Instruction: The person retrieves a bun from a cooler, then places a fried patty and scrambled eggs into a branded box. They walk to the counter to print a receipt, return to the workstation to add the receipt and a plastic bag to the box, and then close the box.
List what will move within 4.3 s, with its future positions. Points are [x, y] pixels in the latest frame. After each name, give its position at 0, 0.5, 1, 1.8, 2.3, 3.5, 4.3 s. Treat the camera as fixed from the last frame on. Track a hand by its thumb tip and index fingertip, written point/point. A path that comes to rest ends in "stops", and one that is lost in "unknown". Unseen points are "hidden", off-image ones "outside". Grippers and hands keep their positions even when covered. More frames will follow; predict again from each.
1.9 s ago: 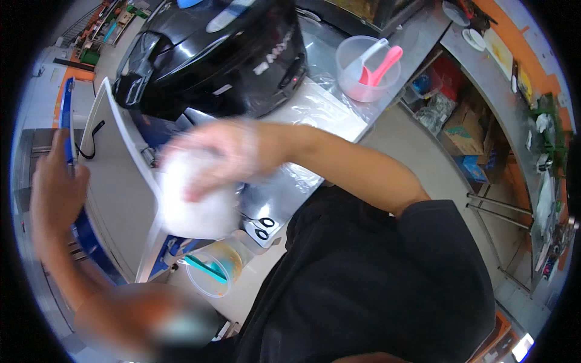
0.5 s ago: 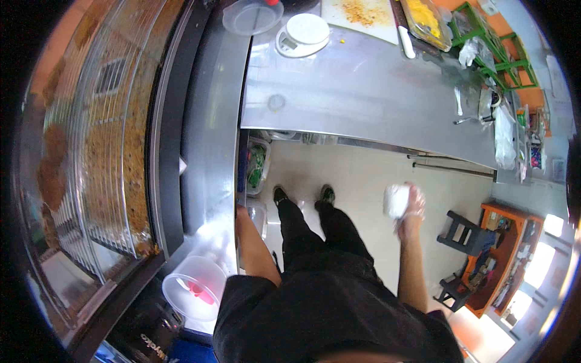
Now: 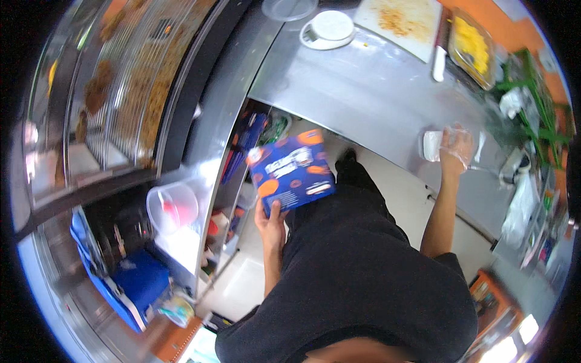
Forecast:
white wrapped rice portion: [433, 145] [439, 147] [439, 147] hidden hidden [409, 117] hidden
blue branded takeaway box: [290, 171] [345, 123] [347, 93] [319, 58] [348, 58] [384, 102] [392, 111]
left hand: [275, 203]/[268, 191] [308, 130]/[301, 116] [341, 121]/[336, 89] [299, 82]/[304, 71] [321, 61]/[277, 33] [348, 111]/[342, 99] [115, 160]/[103, 170]
right hand: [444, 128]/[452, 124] [380, 145]/[381, 132] [349, 108]/[342, 89] [353, 42]/[343, 10] [381, 76]/[384, 72] [403, 119]/[410, 97] [257, 84]/[248, 65]

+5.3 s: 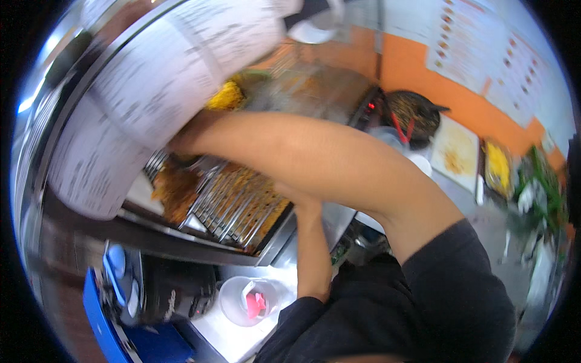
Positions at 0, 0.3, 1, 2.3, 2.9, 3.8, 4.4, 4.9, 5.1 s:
sliding glass warmer door: [313, 100] [305, 104] [204, 167] [206, 155] stops
white-handled knife: [480, 174] [480, 174] [480, 174] [455, 170] [450, 169] [462, 170] [467, 165] [469, 161] [465, 159]
left hand: [311, 157]/[298, 155] [296, 163]/[284, 161] [200, 241]/[187, 258] [460, 142]/[460, 141] [455, 138]/[455, 138] [471, 130]/[470, 129] [469, 125]/[469, 123] [457, 122]/[455, 121] [432, 165]/[430, 165]
right hand: [158, 135]/[149, 126] [207, 152]/[194, 137] [448, 160]/[448, 157] [458, 189]/[462, 195] [453, 191]/[457, 195] [465, 193]/[467, 198] [470, 185]/[472, 189] stops

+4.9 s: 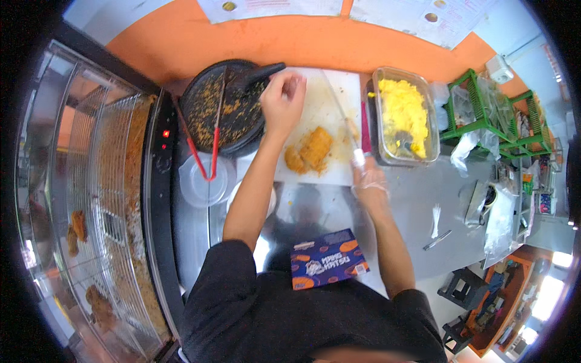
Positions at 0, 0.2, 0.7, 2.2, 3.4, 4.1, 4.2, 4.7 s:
blue branded takeaway box: [329, 259] [329, 259] [328, 258] [327, 253] [320, 235] [315, 248] stops
fried breaded cutlet: [310, 151] [310, 151] [310, 151] [348, 159] [337, 244] stops
white-handled knife: [349, 127] [339, 130] [347, 91] [333, 121] stops
green sauce packet: hidden hidden hidden hidden hidden [500, 112] [498, 109] [501, 94]
left hand: [301, 84]/[298, 84] [264, 199]/[261, 200] [293, 272]/[291, 250] [315, 267]/[309, 261] [315, 255]/[312, 225] [496, 123]/[498, 111] [495, 119]/[498, 107] [502, 95]/[499, 91]
right hand: [355, 161]/[363, 166] [350, 170]/[360, 167] [358, 124]/[369, 114] [339, 169]/[341, 150] [355, 247]/[356, 234] [523, 139]/[522, 137] [522, 137]/[521, 136] [532, 147]/[531, 145]

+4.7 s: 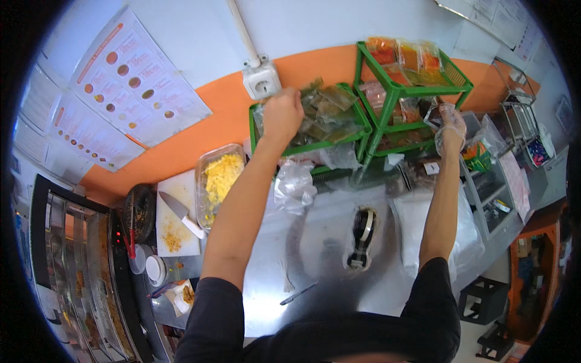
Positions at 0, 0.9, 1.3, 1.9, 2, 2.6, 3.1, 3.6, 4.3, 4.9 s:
green sauce packet: [304, 95] [200, 323] [180, 289] [176, 294] [176, 293] [179, 288] stops
dark red sauce packet: [435, 116] [202, 322] [184, 293] hidden hidden hidden hidden hidden hidden hidden
dark serving scoop: [222, 213] [222, 213] [222, 213] [222, 213] [222, 213] [222, 213] [222, 213] [222, 213] [242, 195] [242, 205]
left hand: [300, 97]/[298, 95] [137, 338]/[134, 336] unknown
right hand: [441, 108]/[444, 105] [200, 321]/[199, 319] [180, 288]/[180, 285] [186, 296]/[180, 295] [187, 294]/[182, 292] [193, 304]/[185, 299] [200, 302]/[195, 301] [218, 250]/[215, 242] [248, 212]/[252, 210] [243, 219]/[251, 216]

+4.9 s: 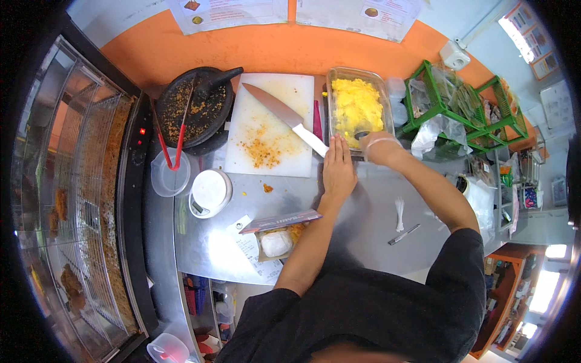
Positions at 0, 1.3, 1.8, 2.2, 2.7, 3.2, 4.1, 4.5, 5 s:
dark serving scoop: [362, 135] [345, 137] [341, 131] [353, 127] [388, 136] [286, 242] [274, 227] [299, 220] [364, 130]
scrambled egg portion: hidden hidden [339, 128] [353, 124] [388, 135] [281, 247] [264, 243] [259, 248] [259, 248]
left hand: [349, 164]/[342, 138] [346, 166]/[339, 139] [344, 165]/[338, 136] [345, 163]/[338, 135] [356, 201]/[353, 187] [262, 242]/[254, 234] [258, 245]/[251, 234] [255, 245]/[254, 237] [255, 237]/[255, 224]
right hand: [366, 149]/[370, 149] [358, 147]/[357, 143] [356, 136]/[351, 139] [366, 135]/[359, 139] [400, 153]/[392, 153] [304, 257]/[297, 256] [293, 250]/[285, 232] [305, 246]/[303, 234] [370, 132]/[372, 132]

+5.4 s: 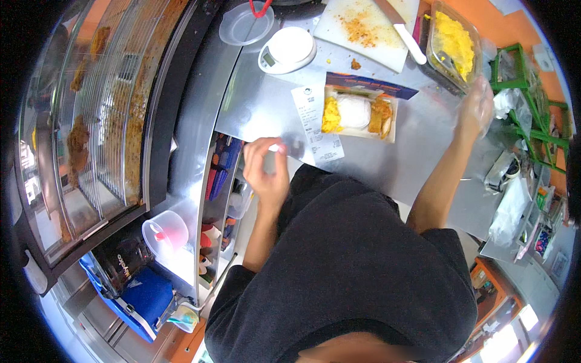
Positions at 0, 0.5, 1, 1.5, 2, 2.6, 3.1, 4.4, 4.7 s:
takeaway box in plastic bag: hidden hidden hidden hidden hidden [489, 327] [489, 327] [470, 336] [469, 338]
left hand: [293, 146]/[282, 138] [267, 160]/[266, 160] [187, 134]/[183, 130] [179, 126]/[173, 131] [405, 188]/[415, 177] [445, 252]/[441, 249] [483, 269]/[479, 267] [472, 332]/[474, 329] [482, 320]/[486, 318]
right hand: [474, 79]/[468, 76] [266, 167]/[264, 149] [371, 146]/[382, 134] [354, 192]/[356, 186] [415, 261]/[413, 254] [424, 286]/[423, 284] [396, 280]/[394, 278] [461, 339]/[461, 338] [464, 346]/[462, 348]

